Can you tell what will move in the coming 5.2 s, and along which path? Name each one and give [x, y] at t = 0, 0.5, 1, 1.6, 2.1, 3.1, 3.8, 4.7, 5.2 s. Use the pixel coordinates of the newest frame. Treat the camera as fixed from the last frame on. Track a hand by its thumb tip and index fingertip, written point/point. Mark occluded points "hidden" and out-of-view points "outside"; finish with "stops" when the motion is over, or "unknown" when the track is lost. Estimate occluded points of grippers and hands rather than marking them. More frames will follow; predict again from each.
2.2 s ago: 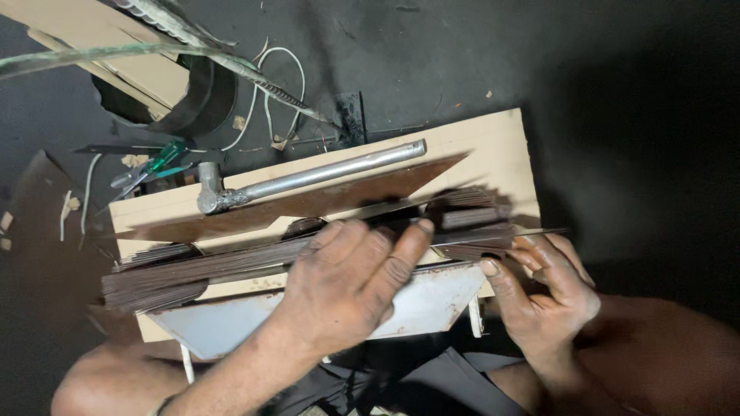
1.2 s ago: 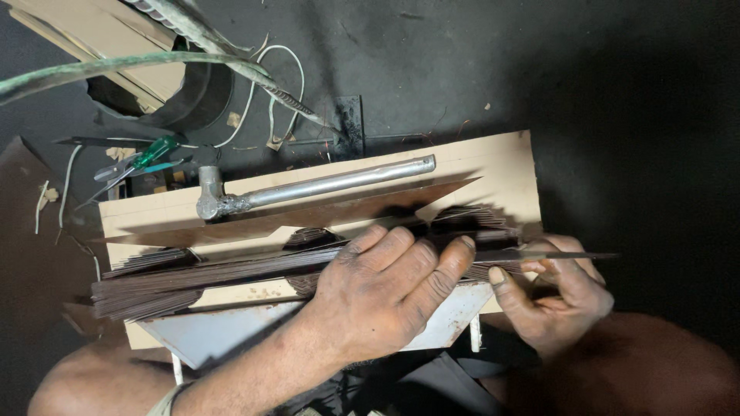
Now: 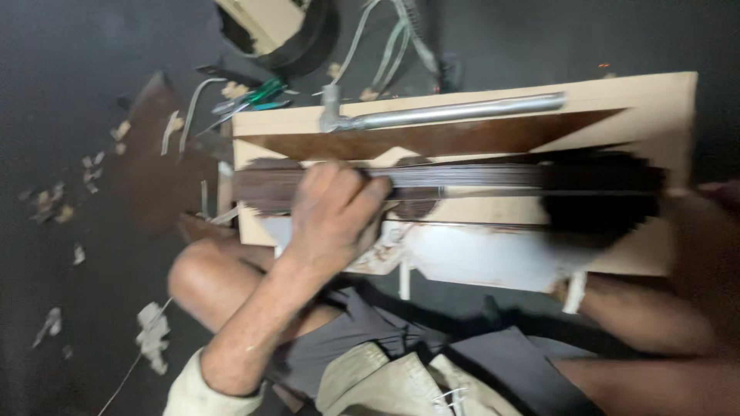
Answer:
thin notched steel lamination sheet: [480, 192] [451, 196] [443, 207] [441, 199] [440, 202] hidden hidden hidden hidden
thin notched steel lamination sheet: [416, 237] [416, 237] [416, 237] [416, 237] [416, 237] [416, 237] [402, 241] [357, 238] [286, 197]
left hand: [385, 201]/[389, 177] [375, 196]/[374, 171] [365, 196]/[366, 180] [354, 196]/[357, 188] [341, 194]/[344, 192] [374, 265]/[372, 229] [382, 273]/[373, 224] [256, 236]/[245, 210] [255, 225]/[198, 195]
right hand: [638, 226]/[652, 223] [601, 223]/[609, 223] [595, 223]/[598, 227] [600, 225]/[599, 233] [596, 240]/[580, 235] [446, 267]/[444, 249] [426, 269]/[422, 224] [447, 261]/[429, 227] [313, 227]/[279, 182]

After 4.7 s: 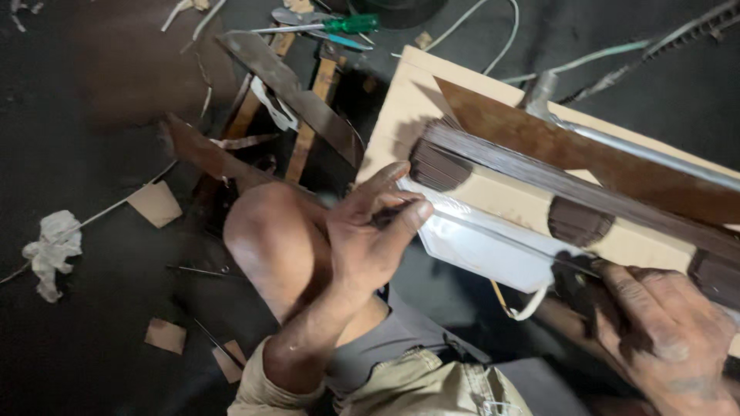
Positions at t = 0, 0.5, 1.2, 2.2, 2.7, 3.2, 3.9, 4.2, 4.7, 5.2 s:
thin notched steel lamination sheet: [538, 251] [511, 184] [526, 171] [521, 180] [518, 180] [526, 178] [543, 207] [551, 215] stops
left hand: [421, 207]/[407, 171] [426, 195]/[371, 132] [419, 171]/[402, 141] [420, 165]/[387, 180] [419, 171]/[383, 184] [403, 159]/[394, 129] [388, 143]/[389, 137] [413, 155]/[395, 140] [413, 152]/[397, 139] [412, 159]/[393, 147]
right hand: [597, 299]/[607, 264] [503, 224]/[501, 163] [499, 192]/[501, 157] [503, 226]/[493, 178] [502, 219]/[483, 162] [493, 190]/[485, 143] [649, 259]/[684, 250] [649, 264]/[687, 258] [634, 252]/[666, 244] [630, 252]/[664, 245]

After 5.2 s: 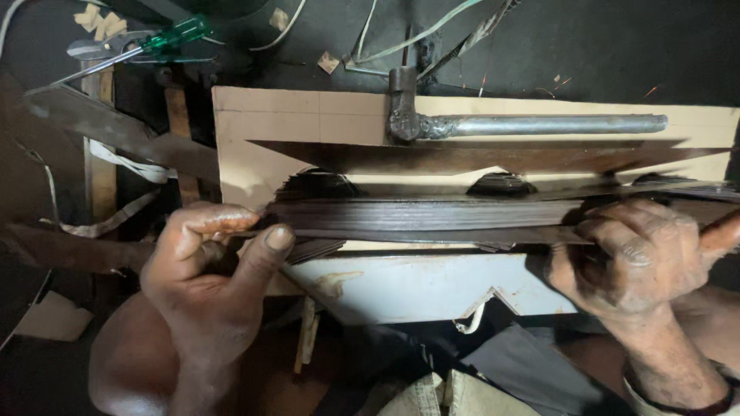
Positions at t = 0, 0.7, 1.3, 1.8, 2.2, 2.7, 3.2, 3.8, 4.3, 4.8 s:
thin notched steel lamination sheet: [468, 236] [477, 232] [490, 226] [494, 219] [484, 203] hidden hidden hidden hidden hidden
thin notched steel lamination sheet: [490, 272] [490, 272] [490, 272] [490, 272] [490, 272] [490, 272] [458, 241] [438, 242] [443, 244] [454, 245]
left hand: [277, 234]/[246, 227] [282, 230]/[252, 221] [288, 226]/[241, 199] [320, 222]/[249, 177] [359, 235]/[357, 232] [402, 242]/[429, 222] [479, 320]/[505, 265] [469, 314]/[470, 252] [497, 330]/[517, 270] [472, 298]/[504, 295]
right hand: [560, 232]/[591, 223] [556, 232]/[590, 222] [601, 236]/[624, 212] [610, 244]/[615, 224] [643, 225]/[647, 216] [648, 224]/[656, 219] [516, 329]/[532, 282] [516, 329]/[537, 279] [526, 336]/[550, 277] [603, 300]/[621, 268]

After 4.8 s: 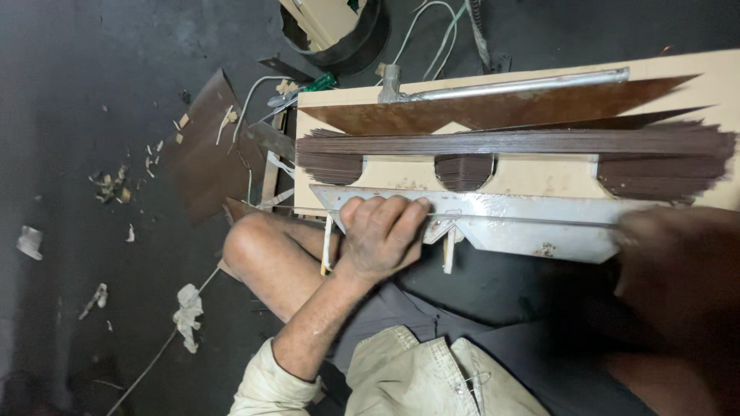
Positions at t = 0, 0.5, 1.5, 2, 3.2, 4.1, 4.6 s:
thin notched steel lamination sheet: [474, 218] [511, 214] [563, 171] [539, 170] [591, 165] [507, 152] [491, 165]
left hand: [426, 220]/[426, 202] [485, 234]/[511, 195] [611, 167]/[676, 102] [590, 191]/[667, 96] [688, 173]/outside [690, 168]/outside [425, 157]/[438, 128]
right hand: [599, 261]/[615, 225] [659, 236]/[670, 221] [695, 198]/[713, 184] [691, 204]/outside [704, 195]/[738, 170] outside [688, 227]/[699, 215]

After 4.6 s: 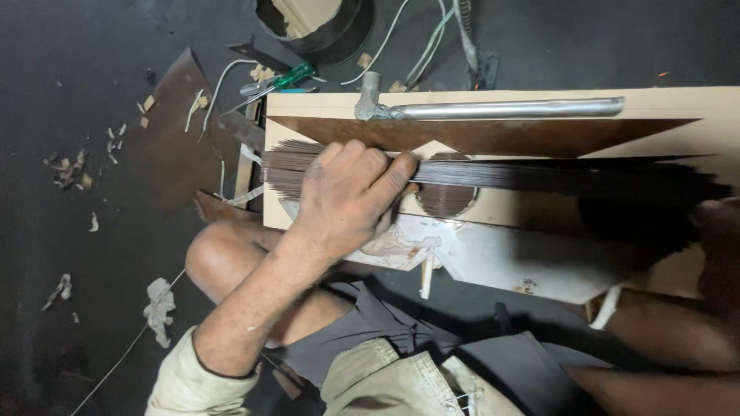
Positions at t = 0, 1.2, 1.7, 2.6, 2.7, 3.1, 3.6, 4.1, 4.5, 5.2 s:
thin notched steel lamination sheet: [468, 185] [469, 211] [468, 215] [472, 196] [467, 193] [462, 197] [453, 186] hidden hidden hidden
left hand: [397, 186]/[410, 159] [401, 189]/[403, 174] [401, 193]/[396, 189] [411, 182]/[419, 160] [400, 179]/[407, 168] [370, 183]/[376, 175] [364, 178]/[372, 174] [364, 192]/[375, 180] [397, 263]/[393, 226] [401, 273]/[405, 220]
right hand: [658, 257]/[669, 244] [630, 251]/[628, 251] [635, 240]/[628, 241] [644, 215]/[633, 214] [646, 220]/[635, 216] [628, 261]/[640, 235] [617, 260]/[612, 211] [582, 259]/[583, 216] [452, 276]/[454, 247] [455, 268]/[456, 227]

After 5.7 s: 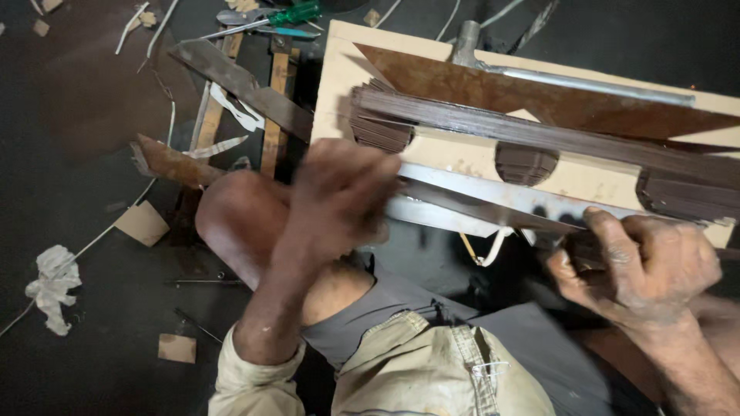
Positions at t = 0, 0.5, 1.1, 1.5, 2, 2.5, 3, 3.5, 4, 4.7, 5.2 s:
thin notched steel lamination sheet: [509, 216] [476, 195] [460, 134] [455, 125] [457, 134] [445, 132] [488, 158] [492, 154] [493, 160] [497, 164] [503, 152]
left hand: [401, 202]/[408, 164] [366, 176]/[359, 155] [365, 147]/[313, 99] [360, 143]/[323, 100] [358, 136]/[338, 118] [363, 144]/[339, 128] [319, 107]/[329, 106] [335, 117]/[329, 108] [347, 121]/[330, 112] [349, 132]/[333, 122] [356, 120]/[326, 88]
right hand: [562, 248]/[594, 211] [528, 246]/[513, 195] [460, 166]/[452, 114] [443, 141]/[432, 103] [455, 185]/[433, 126] [440, 163]/[412, 108] [546, 191]/[563, 161] [599, 187]/[632, 175] [569, 188]/[599, 176] [573, 194]/[608, 180] [625, 194]/[635, 183]

